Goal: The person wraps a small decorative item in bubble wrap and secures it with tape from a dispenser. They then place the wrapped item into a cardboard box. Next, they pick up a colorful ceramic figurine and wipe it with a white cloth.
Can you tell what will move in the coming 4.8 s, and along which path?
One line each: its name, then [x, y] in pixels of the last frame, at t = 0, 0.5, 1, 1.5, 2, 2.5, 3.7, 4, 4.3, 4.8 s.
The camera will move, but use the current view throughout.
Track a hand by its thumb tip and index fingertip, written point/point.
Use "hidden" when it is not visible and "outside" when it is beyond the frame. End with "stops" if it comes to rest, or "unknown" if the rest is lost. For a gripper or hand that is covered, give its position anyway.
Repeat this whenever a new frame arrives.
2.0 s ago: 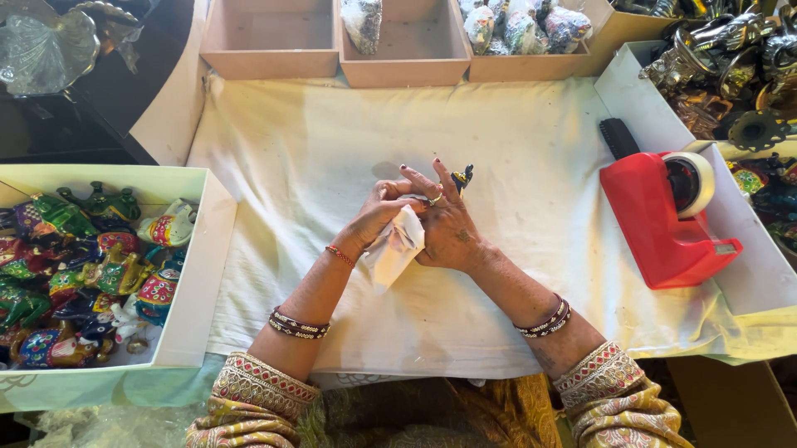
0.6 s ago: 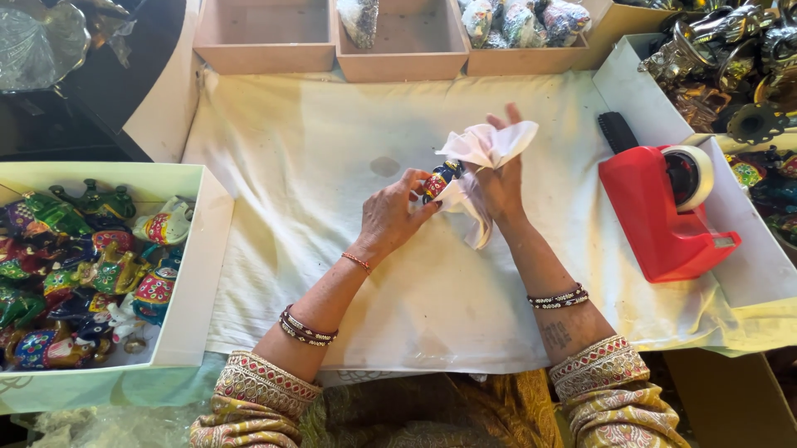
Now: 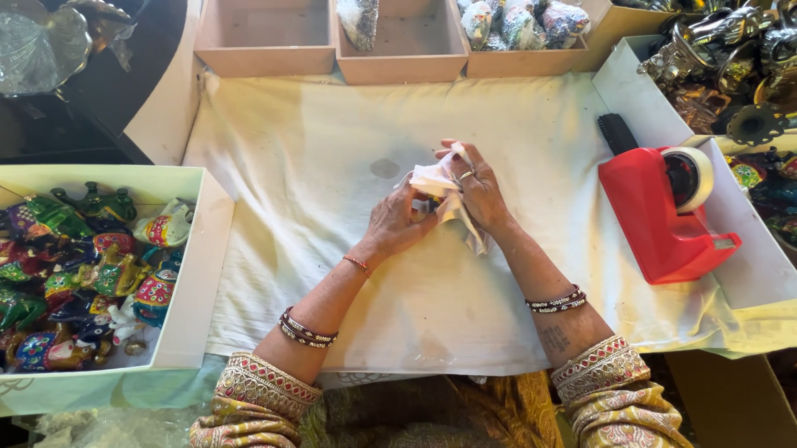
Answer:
dark blue painted elephant figurine: [430, 199] [408, 178] [383, 162] [384, 167] [414, 201] [440, 200] [431, 190] [417, 179] [421, 172] [431, 182]
white wiping cloth: [445, 184] [427, 189] [409, 202] [424, 175] [406, 170] [466, 144] [480, 143] [434, 156] [430, 151] [453, 153]
left hand: [444, 212]/[431, 189] [422, 194]/[405, 149] [393, 173]/[377, 146] [396, 178]/[377, 148] [439, 206]/[416, 151] [450, 224]/[429, 161] [448, 215]/[423, 156] [436, 204]/[408, 155] [414, 199]/[393, 149] [418, 188]/[414, 169]
right hand: [456, 155]/[443, 143] [444, 179]/[427, 162] [415, 247]/[402, 175] [444, 189]/[438, 170] [415, 186]/[428, 183] [474, 142]/[460, 159] [480, 146]/[471, 154] [426, 177]/[436, 161] [430, 191]/[430, 167] [456, 177]/[450, 168]

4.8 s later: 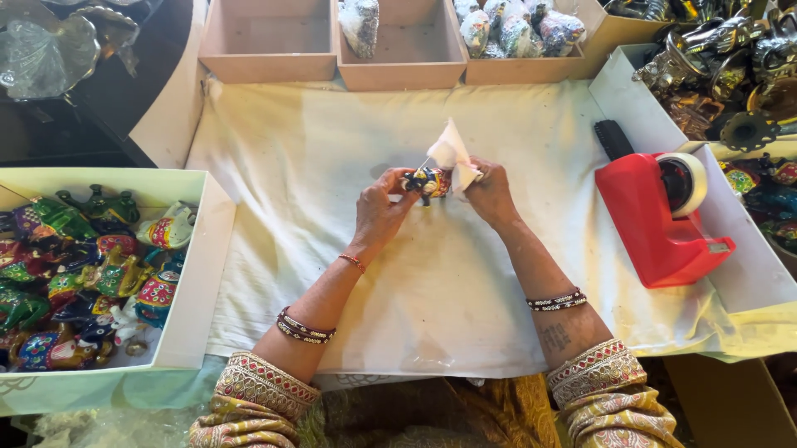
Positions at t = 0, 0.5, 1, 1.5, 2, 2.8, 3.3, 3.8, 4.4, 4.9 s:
dark blue painted elephant figurine: [430, 183] [424, 192] [432, 195] [444, 191] [432, 193] [435, 192] [439, 201] [438, 199] [448, 205] [422, 206]
white wiping cloth: [452, 154] [413, 156] [434, 147] [459, 149] [438, 148] [459, 149] [441, 151] [448, 146] [453, 158] [418, 172]
left hand: [417, 189]/[413, 170] [431, 202]/[426, 191] [435, 202]/[428, 190] [436, 202]/[427, 188] [432, 197]/[427, 183] [424, 190]/[414, 198] [439, 205]/[435, 188] [434, 201]/[440, 182] [439, 213]/[437, 195] [431, 210]/[431, 196]
right hand: [454, 179]/[448, 170] [433, 178]/[432, 170] [443, 168]/[445, 165] [460, 159]/[460, 172] [444, 161]/[447, 170] [458, 160]/[466, 173] [448, 159]/[444, 176] [452, 155]/[448, 162] [454, 164]/[452, 169] [429, 179]/[430, 176]

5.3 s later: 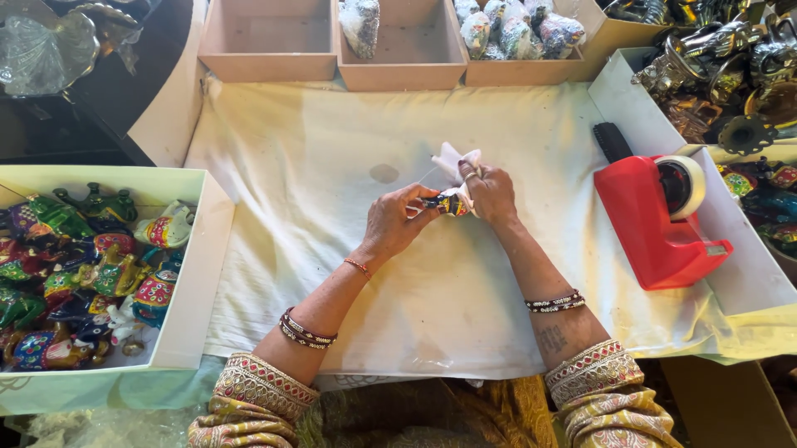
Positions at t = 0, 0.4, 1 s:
dark blue painted elephant figurine: [447, 204] [424, 195] [415, 198]
white wiping cloth: [455, 167] [423, 165] [418, 167]
left hand: [441, 211]/[437, 196] [431, 199]/[426, 190] [428, 200]/[425, 190]
right hand: [462, 164]/[462, 180] [435, 180]/[438, 175] [431, 180]/[432, 175]

